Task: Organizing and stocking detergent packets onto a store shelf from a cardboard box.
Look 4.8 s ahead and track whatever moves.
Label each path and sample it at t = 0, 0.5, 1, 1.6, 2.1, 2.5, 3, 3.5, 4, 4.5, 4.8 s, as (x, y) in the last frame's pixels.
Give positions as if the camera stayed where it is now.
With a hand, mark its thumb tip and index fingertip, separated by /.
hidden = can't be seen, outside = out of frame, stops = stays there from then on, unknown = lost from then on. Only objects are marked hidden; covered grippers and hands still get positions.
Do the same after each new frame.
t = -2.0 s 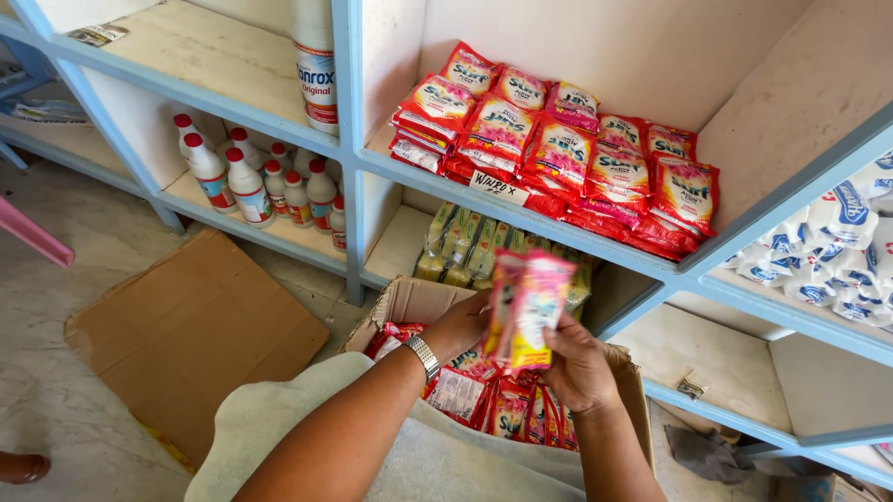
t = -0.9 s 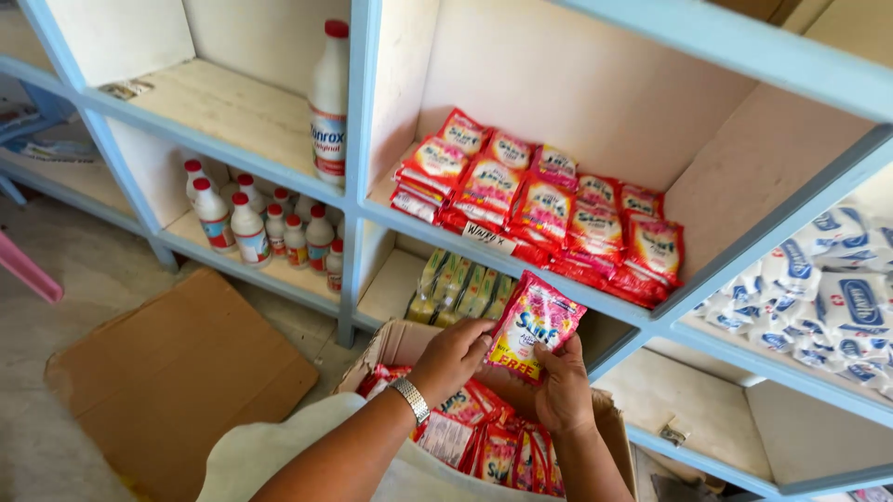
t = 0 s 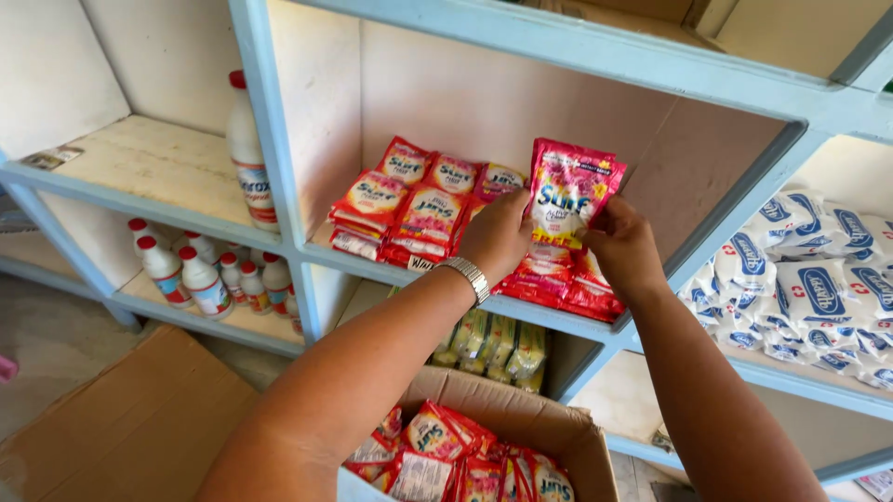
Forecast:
pink Surf packet bundle with yellow FREE label: (569, 195) (577, 167) (559, 192) (547, 186) hidden hidden hidden hidden hidden hidden hidden
red Surf detergent packet strip: hidden hidden hidden hidden hidden hidden hidden hidden (469, 412) (461, 429) (448, 435)
left hand: (534, 221)/(529, 202) (546, 177)/(546, 167) (534, 179)/(544, 155) (538, 210)/(541, 202) (435, 318)/(439, 311) (425, 311)/(428, 305) (424, 309)/(426, 303) (443, 334)/(448, 322) (441, 352)/(449, 342) (438, 370)/(445, 356) (439, 367)/(446, 360)
right hand: (579, 234)/(584, 222) (586, 200)/(586, 179) (572, 210)/(578, 186) (548, 217)/(537, 194) unknown

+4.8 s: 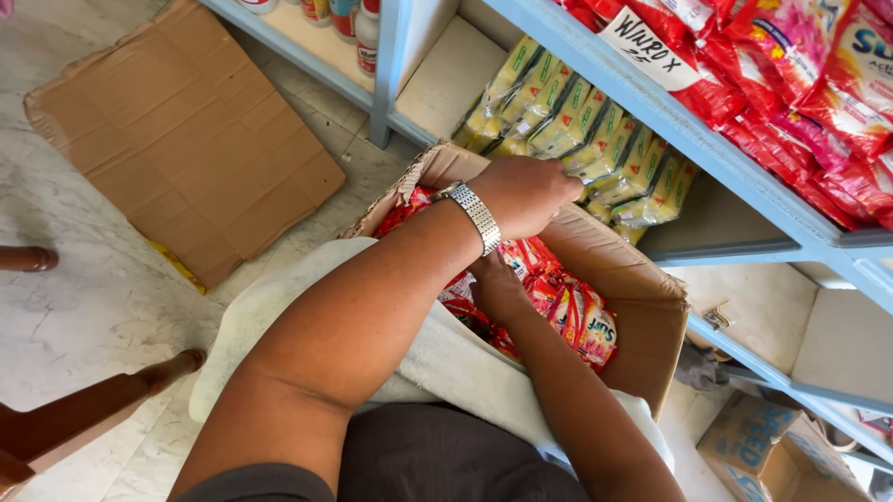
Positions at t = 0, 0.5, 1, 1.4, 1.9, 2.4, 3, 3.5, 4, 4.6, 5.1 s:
red Surf detergent packet strip: (513, 261) (535, 252) (647, 238) (636, 252) (577, 250) (574, 247) (587, 248) hidden hidden hidden hidden
left hand: (552, 204)/(563, 198) (552, 211)/(557, 200) (590, 223)/(617, 185) (606, 236)/(637, 203) (600, 215)/(608, 204) (607, 205)/(605, 197) (629, 365)/(624, 357) (610, 299)/(601, 301) (629, 300)/(643, 278) (593, 218)/(632, 244) (588, 308)/(599, 281)
right hand: (472, 287)/(461, 252) (559, 245)/(553, 239) (716, 246)/(702, 221) (695, 248)/(671, 212) (581, 266)/(583, 259) (592, 268)/(586, 268) (563, 304)/(573, 279) (582, 310)/(591, 281) (499, 259)/(526, 250) (537, 293)/(545, 278) (519, 328)/(539, 296)

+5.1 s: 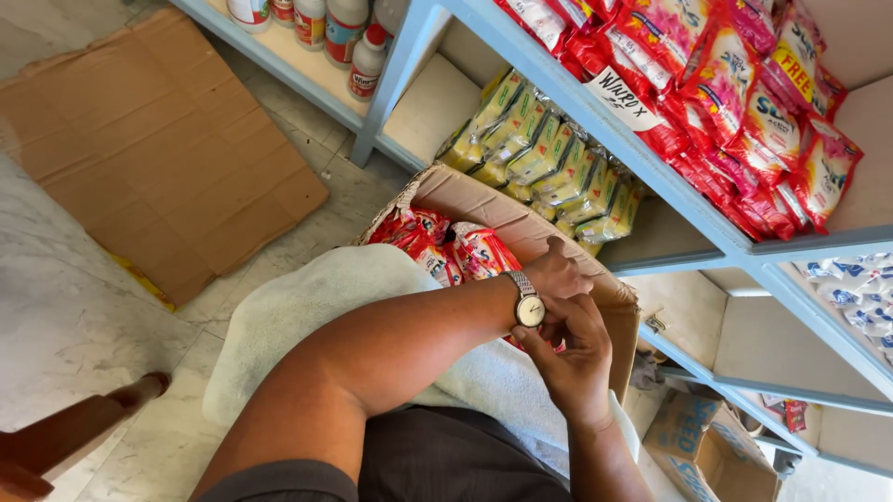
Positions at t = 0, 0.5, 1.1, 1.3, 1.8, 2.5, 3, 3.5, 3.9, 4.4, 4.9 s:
red Surf detergent packet strip: hidden hidden (569, 292) (564, 287) (553, 297) (646, 259) (621, 270) (610, 246) (580, 266) (608, 273) (579, 272)
left hand: (562, 314)/(571, 290) (572, 300)/(574, 283) (591, 276)/(593, 273) (600, 265)/(601, 268) (608, 263)/(615, 266) (587, 274)/(601, 275) (609, 240)/(616, 208) (587, 220)/(585, 200) (576, 243)/(579, 217) (581, 272)/(581, 224) (563, 270)/(567, 248)
right hand: (516, 331)/(535, 301) (515, 331)/(539, 299) (524, 305)/(536, 274) (527, 293)/(531, 276) (546, 300)/(522, 290) (687, 277)/(659, 241) (682, 254)/(650, 230) (596, 256)/(604, 226) (563, 278)/(563, 262) (593, 290)/(604, 262) (567, 291)/(565, 273)

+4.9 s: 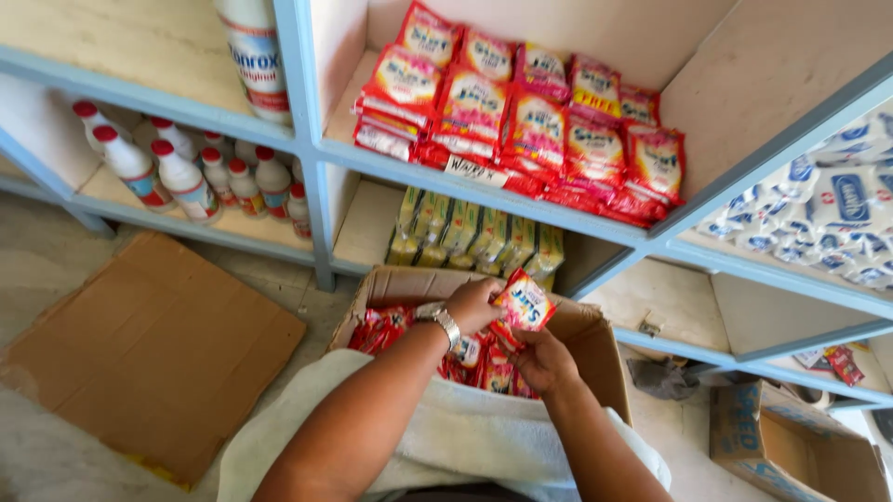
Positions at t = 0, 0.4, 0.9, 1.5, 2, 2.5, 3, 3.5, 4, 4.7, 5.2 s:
red Surf detergent packet strip: (520, 308) (522, 304) (614, 167) (682, 36) (653, 71) (640, 91) (655, 83) hidden hidden (649, 110) (649, 110)
left hand: (504, 311)/(503, 292) (511, 302)/(517, 288) (599, 197)/(616, 168) (649, 74)/(681, 41) (645, 82)/(652, 82) (584, 189)/(595, 181) (509, 247)/(515, 242) (510, 248)/(519, 242) (502, 283)/(509, 273) (531, 329)/(529, 329) (536, 326)/(534, 329)
right hand: (518, 328)/(513, 313) (539, 321)/(544, 305) (623, 215)/(630, 185) (700, 80)/(702, 57) (661, 96)/(676, 83) (655, 84)/(662, 72) (657, 76)/(675, 46) (488, 352)/(481, 337) (441, 401)/(442, 387) (434, 350)/(430, 340) (464, 326)/(458, 313)

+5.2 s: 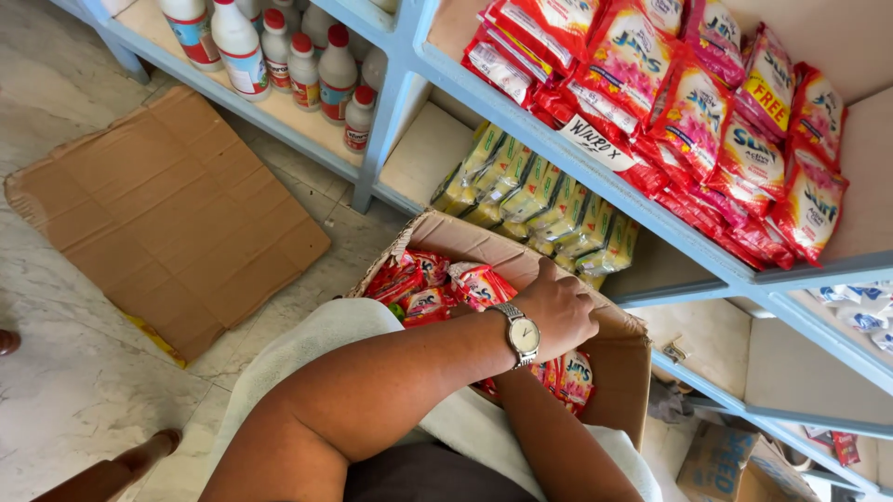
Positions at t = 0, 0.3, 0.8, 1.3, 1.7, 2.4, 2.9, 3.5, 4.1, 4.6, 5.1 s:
red Surf detergent packet strip: hidden hidden (625, 314) (726, 306) (712, 304) (635, 317) (559, 319) (604, 351) (622, 337) (600, 327) (616, 310)
left hand: (578, 329)/(573, 329) (570, 290)/(574, 286) (546, 274)/(553, 271) (574, 286)/(571, 290) (586, 306)/(601, 270) (584, 262)/(594, 254) (586, 275)/(609, 267) (601, 292)/(619, 284) (606, 294)/(620, 286) (632, 294)/(636, 280) (625, 280)/(617, 269)
right hand: (493, 293)/(490, 276) (530, 295)/(525, 276) (693, 296)/(683, 285) (855, 319)/(837, 288) (837, 301)/(814, 245) (731, 338)/(715, 312) (611, 328)/(596, 290) (659, 336)/(653, 322) (669, 343)/(681, 348) (682, 318)/(679, 329) (618, 326)/(658, 304)

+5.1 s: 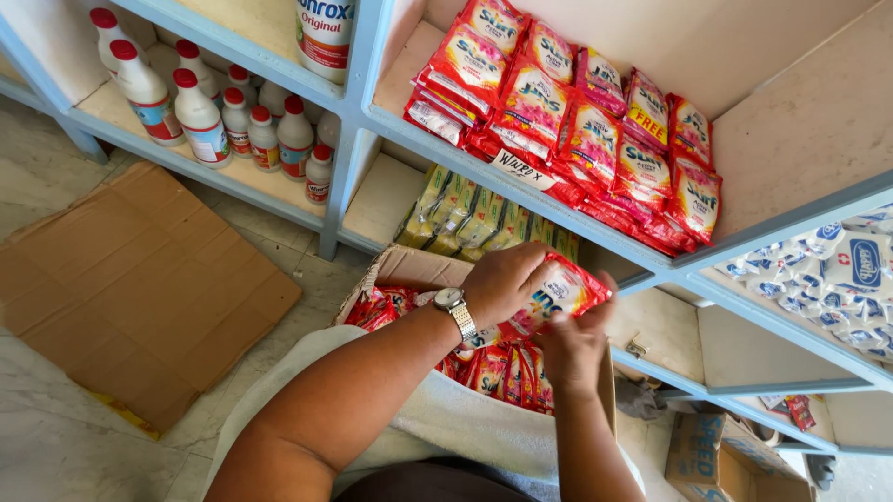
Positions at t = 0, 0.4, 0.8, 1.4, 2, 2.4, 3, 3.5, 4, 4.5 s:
red Surf detergent packet strip: (554, 297) (549, 293) (563, 272) (548, 261) (591, 291) (587, 282) (578, 276) (523, 279) (520, 294) (600, 268)
left hand: (554, 268)/(548, 262) (550, 266)/(543, 255) (555, 274)/(554, 238) (548, 262)/(546, 225) (569, 298)/(572, 260) (566, 279)/(560, 258) (558, 265)/(550, 224) (530, 241)/(521, 241) (519, 272)/(514, 237) (579, 273)/(598, 209)
right hand: (558, 311)/(586, 287) (525, 309)/(532, 279) (554, 287)/(560, 258) (571, 296)/(569, 283) (568, 293)/(541, 274) (621, 287)/(594, 257) (598, 265)/(588, 246) (540, 276)/(524, 263) (527, 311)/(530, 290) (599, 291)/(601, 264)

